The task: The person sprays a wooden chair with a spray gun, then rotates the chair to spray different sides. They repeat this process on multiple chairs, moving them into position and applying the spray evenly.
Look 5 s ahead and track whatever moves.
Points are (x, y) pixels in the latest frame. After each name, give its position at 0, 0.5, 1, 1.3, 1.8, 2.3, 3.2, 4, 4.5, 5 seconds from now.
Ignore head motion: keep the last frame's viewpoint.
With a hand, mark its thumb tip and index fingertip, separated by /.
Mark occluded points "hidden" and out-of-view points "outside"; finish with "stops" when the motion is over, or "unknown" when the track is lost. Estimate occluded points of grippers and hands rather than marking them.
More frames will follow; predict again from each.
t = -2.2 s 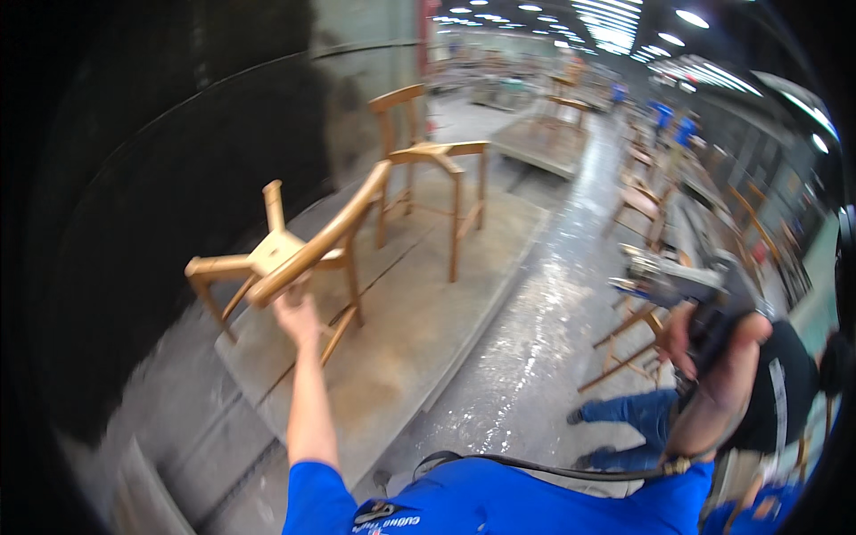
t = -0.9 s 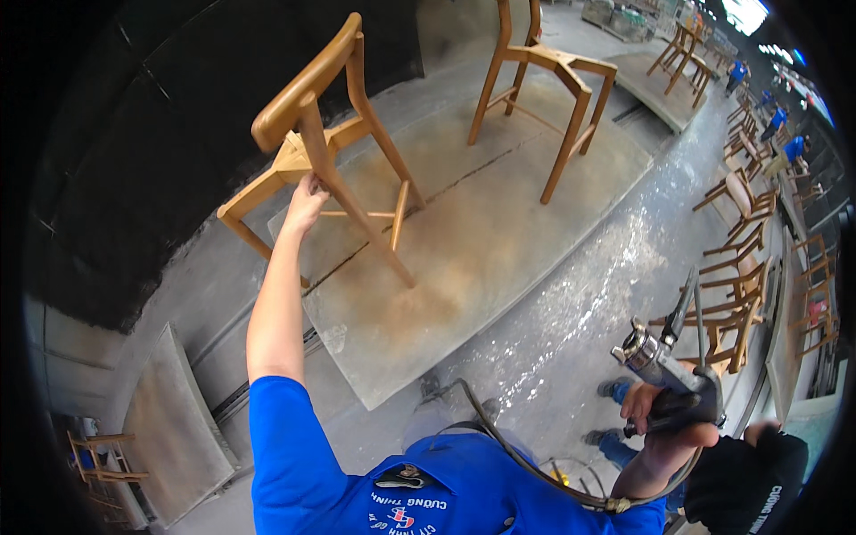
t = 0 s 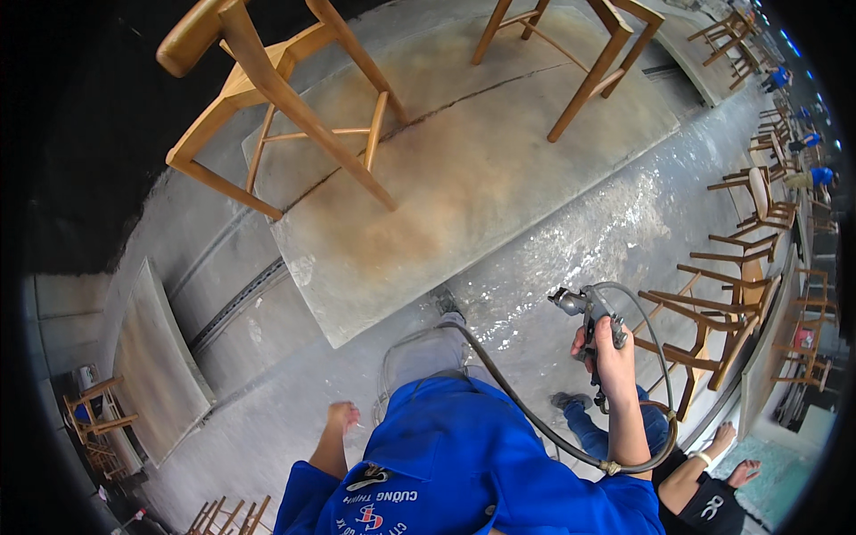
wooden chair frame: (262, 78) (262, 78) (262, 78) (262, 78) (262, 78) (262, 78) (262, 78) (331, 86) (352, 90) (360, 87)
metal spray gun with hose: (593, 308) (677, 234) (685, 113) (657, 76) (608, 55) (571, 60) (751, 152) hidden hidden hidden
left hand: (350, 403)/(354, 404) (361, 326)/(363, 327) (398, 346)/(399, 347) (409, 350)/(411, 352) (371, 315)/(374, 315) (381, 342)/(384, 343) (273, 127)/(297, 135) (414, 98)/(423, 110) (423, 109)/(431, 128) (331, 162)/(323, 164)
right hand: (605, 313)/(584, 336) (732, 244)/(666, 271) (731, 123)/(675, 122) (707, 94)/(643, 80) (635, 47)/(606, 75) (589, 55)/(584, 86) (809, 233)/(743, 136) unknown

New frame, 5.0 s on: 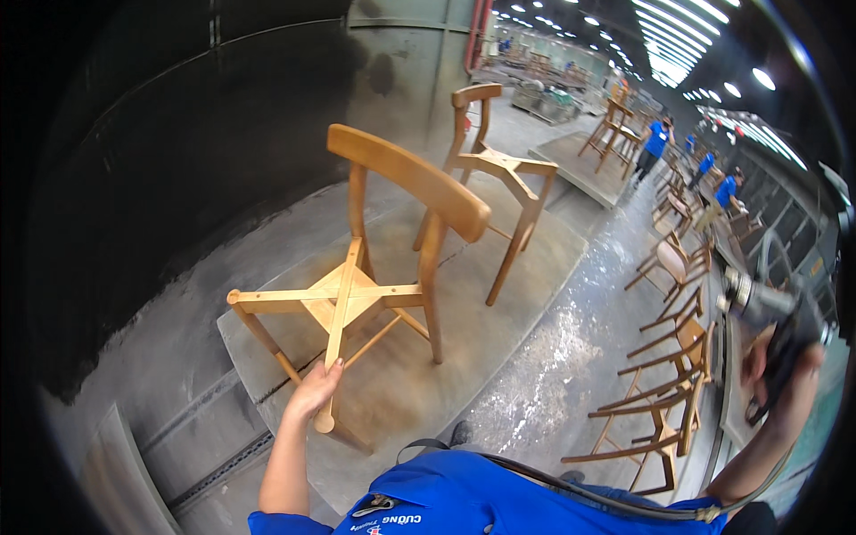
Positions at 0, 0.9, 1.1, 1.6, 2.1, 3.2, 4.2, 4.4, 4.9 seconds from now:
wooden chair frame: (344, 294) (323, 257) (312, 245) (304, 238) (292, 244) (305, 256) (311, 263) (313, 261) (314, 246)
metal spray gun with hose: (781, 313) (607, 413) (601, 410) (609, 370) (616, 311) (587, 270) (513, 218) (507, 227) (536, 289)
left hand: (338, 360)/(323, 360) (294, 289)/(296, 307) (280, 270)/(265, 279) (248, 266)/(235, 283) (247, 280)/(230, 305) (276, 305)/(257, 320) (281, 312)/(264, 330) (283, 312)/(266, 329) (277, 290)/(260, 305)
right hand: (817, 352)/(764, 326) (620, 430)/(602, 415) (609, 418)/(597, 425) (617, 369)/(607, 387) (641, 304)/(613, 329) (597, 261)/(587, 286) (523, 216)/(505, 226) (517, 225)/(503, 234) (546, 284)/(538, 304)

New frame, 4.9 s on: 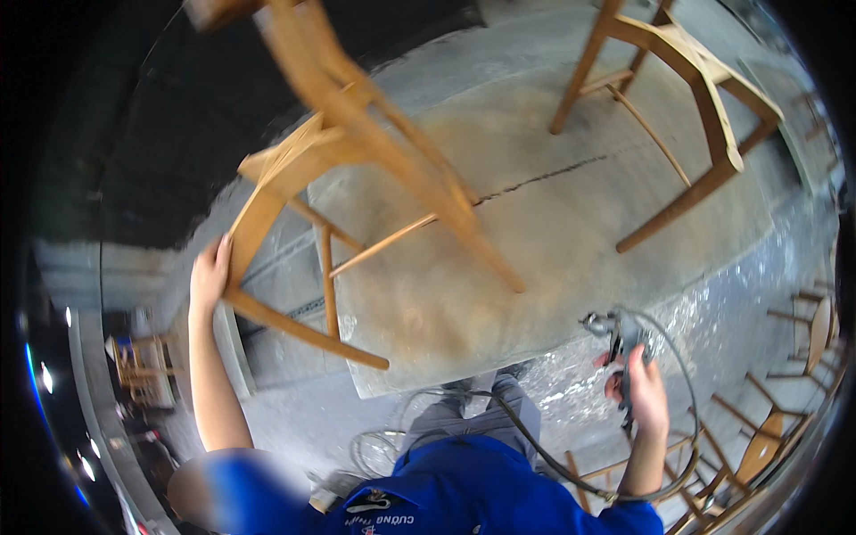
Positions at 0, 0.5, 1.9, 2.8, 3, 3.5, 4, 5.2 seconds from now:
wooden chair frame: (297, 158) (284, 136) (290, 120) (279, 150) (287, 161) (365, 266) (462, 119) (462, 119)
metal spray gun with hose: (622, 332) (470, 405) (446, 491) (394, 391) (450, 450) (500, 516) outside (761, 447)
left hand: (225, 239)/(224, 244) (206, 178)/(206, 182) (214, 161)/(217, 155) (203, 214)/(213, 203) (230, 223)/(249, 218) (344, 358)/(367, 367) (291, 264)/(302, 260) (465, 424)/(464, 423)
right hand: (636, 341)/(609, 353) (469, 421)/(467, 426) (433, 527)/(444, 498) (385, 424)/(398, 415) (442, 476)/(440, 459) (500, 530)/(482, 516) outside (783, 475)/(740, 455)

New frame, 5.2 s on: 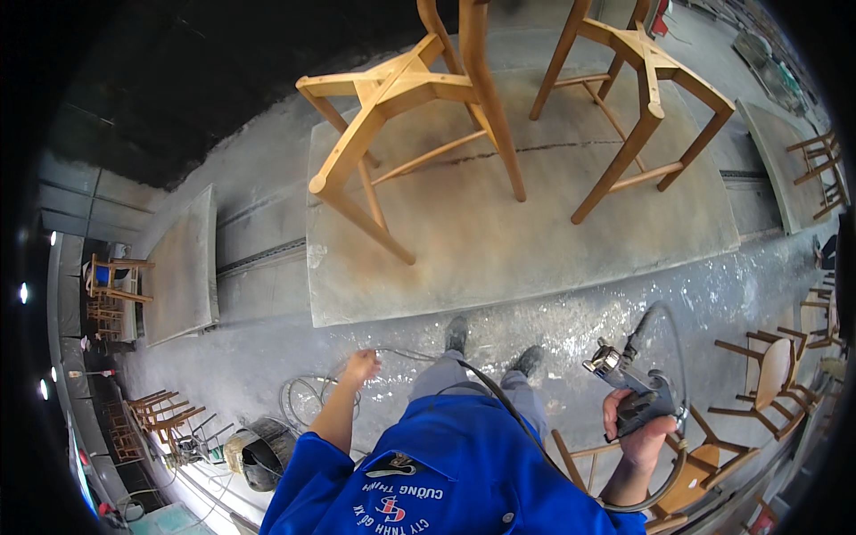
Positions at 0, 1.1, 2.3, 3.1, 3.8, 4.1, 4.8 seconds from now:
wooden chair frame: (392, 86) (392, 86) (384, 83) (343, 92) (356, 88) (337, 118) (382, 108)
metal spray gun with hose: (634, 384) (433, 438) (449, 420) (520, 385) (489, 420) (485, 439) (520, 453)
left hand: (374, 351)/(376, 354) (292, 173)/(300, 175) (365, 128)/(378, 152) (234, 127)/(234, 131) (283, 129)/(292, 146) (286, 176)/(301, 194) (333, 183)/(346, 187)
right hand: (673, 428)/(611, 396) (397, 486)/(444, 441) (410, 472)/(438, 411) (523, 407)/(502, 399) (479, 441)/(479, 423) (458, 481)/(479, 436) (505, 471)/(503, 455)

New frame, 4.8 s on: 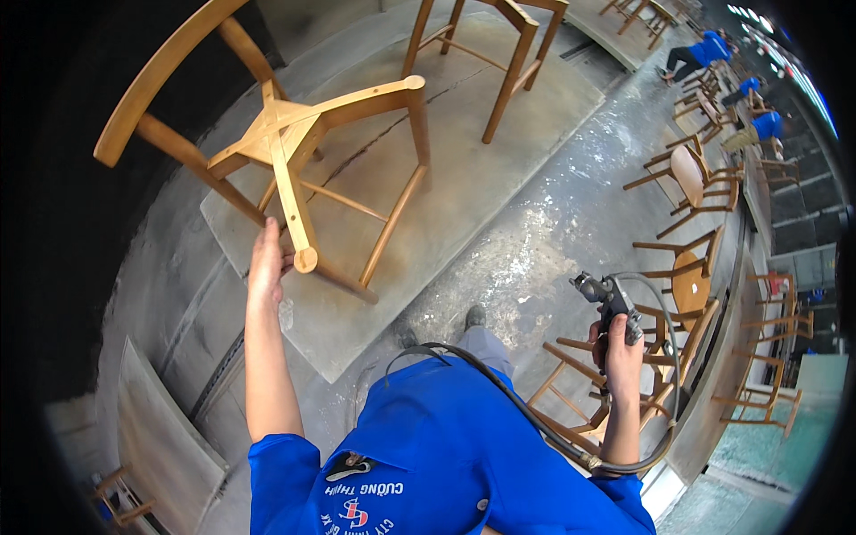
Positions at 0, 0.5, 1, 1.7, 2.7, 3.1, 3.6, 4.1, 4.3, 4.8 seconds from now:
metal spray gun with hose: (611, 297) (620, 274) (525, 213) (565, 213) (597, 207) (574, 224) (656, 201) (663, 208) (659, 207) (651, 232)
left hand: (270, 221)/(277, 227) (366, 410)/(375, 413) (364, 416)/(368, 418) (432, 353)/(424, 338) (498, 328)/(497, 350) (533, 332)/(531, 358) (571, 289)/(560, 312) (576, 291)/(563, 314) (575, 295)/(561, 313) (552, 306)/(540, 318)
right hand: (619, 311)/(597, 317) (635, 285)/(608, 291) (529, 228)/(526, 240) (580, 216)/(569, 240) (616, 202)/(600, 228) (580, 224)/(580, 245) (687, 208)/(644, 214) (693, 217)/(651, 222) (688, 221)/(650, 226) (663, 256)/(643, 237)

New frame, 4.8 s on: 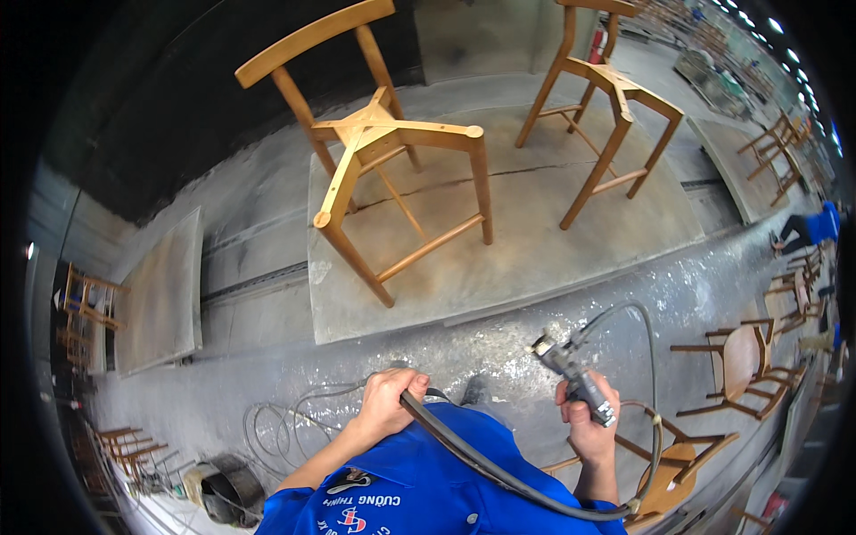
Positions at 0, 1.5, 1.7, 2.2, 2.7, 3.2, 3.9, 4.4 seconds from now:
metal spray gun with hose: (572, 373) (374, 406) (379, 399) (358, 346) (433, 303) (612, 143) (578, 153) (582, 117)
left hand: (428, 378)/(420, 383) (299, 317)/(305, 326) (295, 319)/(301, 328) (274, 304)/(289, 313) (306, 308)/(316, 314) (444, 265)/(446, 271) (473, 253)/(470, 263) (481, 234)/(478, 245)
right hand: (563, 404)/(566, 375) (354, 415)/(371, 414) (359, 409)/(381, 408) (335, 360)/(357, 359) (405, 329)/(432, 309) (635, 158)/(601, 163) (580, 151)/(577, 175) (591, 117)/(583, 141)

